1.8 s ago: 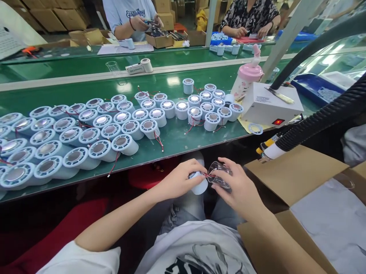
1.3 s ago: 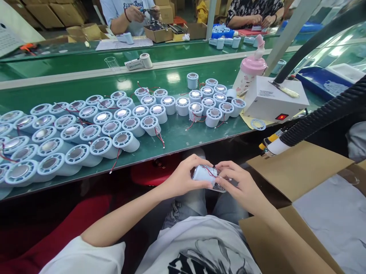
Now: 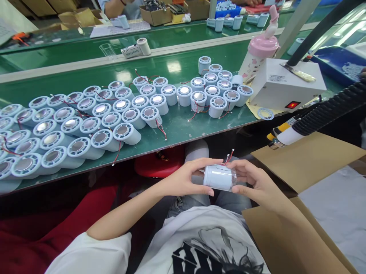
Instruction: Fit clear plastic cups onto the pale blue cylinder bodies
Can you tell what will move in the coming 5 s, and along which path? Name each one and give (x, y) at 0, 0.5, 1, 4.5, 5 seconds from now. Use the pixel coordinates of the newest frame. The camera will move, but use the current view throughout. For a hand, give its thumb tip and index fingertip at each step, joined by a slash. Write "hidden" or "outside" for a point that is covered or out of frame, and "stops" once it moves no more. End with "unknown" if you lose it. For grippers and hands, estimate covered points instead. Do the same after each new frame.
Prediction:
pale blue cylinder body: (218, 178) (217, 179) (220, 181) (191, 58) (191, 58)
pale blue cylinder body: (151, 116) (151, 116) (151, 116) (191, 160) (210, 169)
clear plastic cup: hidden hidden hidden (235, 178) (224, 173)
left hand: (216, 197)/(224, 161) (215, 199)/(224, 163) (216, 201)/(227, 165) (192, 141)/(198, 155) (220, 185)/(220, 162)
right hand: (230, 187)/(226, 169) (230, 178)/(225, 169) (231, 164)/(226, 176) (235, 184)/(225, 168) (225, 176)/(223, 183)

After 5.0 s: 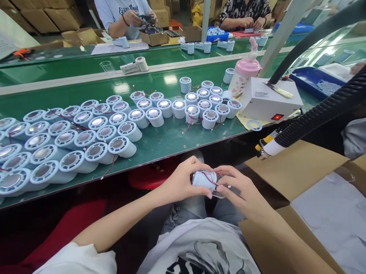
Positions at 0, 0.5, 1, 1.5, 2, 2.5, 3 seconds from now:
pale blue cylinder body: (204, 181) (212, 184) (214, 189) (214, 193) (214, 194) (215, 194) (213, 189)
clear plastic cup: (218, 185) (222, 186) (225, 192) (224, 194) (224, 196) (225, 196) (222, 191)
left hand: (214, 197)/(214, 173) (215, 203)/(219, 170) (214, 213)/(223, 173) (211, 218)/(223, 176) (211, 219)/(223, 178) (210, 219)/(224, 180) (213, 208)/(218, 174)
right hand: (219, 187)/(218, 195) (228, 186)/(225, 185) (227, 201)/(225, 184) (229, 195)/(223, 182) (229, 182)/(223, 186) (226, 175)/(218, 197) (231, 192)/(226, 178)

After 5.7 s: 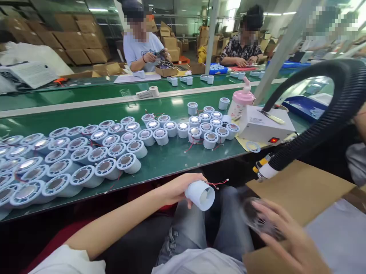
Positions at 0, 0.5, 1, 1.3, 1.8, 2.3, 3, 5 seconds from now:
pale blue cylinder body: (200, 195) (211, 197) (219, 202) (218, 203) (219, 209) (219, 211) (221, 213) (187, 106)
clear plastic cup: hidden (227, 203) (228, 206) (229, 209) (230, 213) (229, 214) (230, 216) hidden
left hand: (203, 175)/(206, 186) (219, 206)/(217, 191) (220, 223)/(225, 190) (220, 222)/(224, 189) (218, 236)/(227, 192) (217, 238)/(228, 196) (215, 236)/(229, 202) unknown

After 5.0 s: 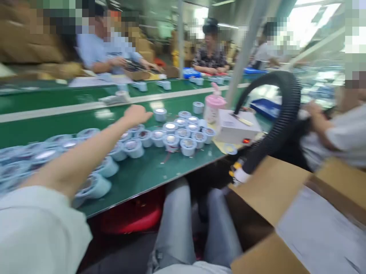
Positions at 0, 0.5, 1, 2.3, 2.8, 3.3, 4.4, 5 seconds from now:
pale blue cylinder body: (134, 148) (144, 164) (181, 211) (205, 220) (205, 225) (206, 229) (210, 216) (231, 191)
clear plastic cup: hidden hidden (220, 229) (209, 226) (212, 229) (211, 234) (218, 223) (239, 198)

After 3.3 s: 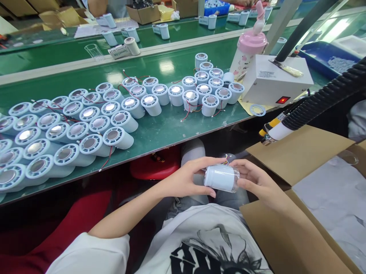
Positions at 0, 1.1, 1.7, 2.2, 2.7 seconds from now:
pale blue cylinder body: (220, 178) (225, 169) (249, 150) (246, 155) (250, 173)
clear plastic cup: (230, 180) (236, 173) (258, 156) (257, 162) (266, 177)
left hand: (218, 200)/(226, 160) (222, 188)/(228, 146) (257, 156)/(261, 137) (250, 166)/(254, 144) (259, 188)/(266, 160)
right hand: (233, 179)/(228, 168) (236, 159)/(224, 172) (256, 146)/(244, 152) (255, 150)/(242, 155) (262, 165)/(247, 180)

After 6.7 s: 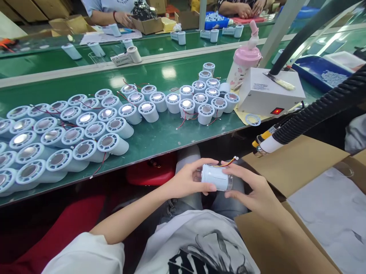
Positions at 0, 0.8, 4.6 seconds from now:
clear plastic cup: (224, 180) (232, 182) hidden
left hand: (218, 192)/(219, 164) (219, 198)/(226, 161) (76, 159)/(97, 148)
right hand: (226, 193)/(222, 172) (232, 194)/(234, 172) unknown

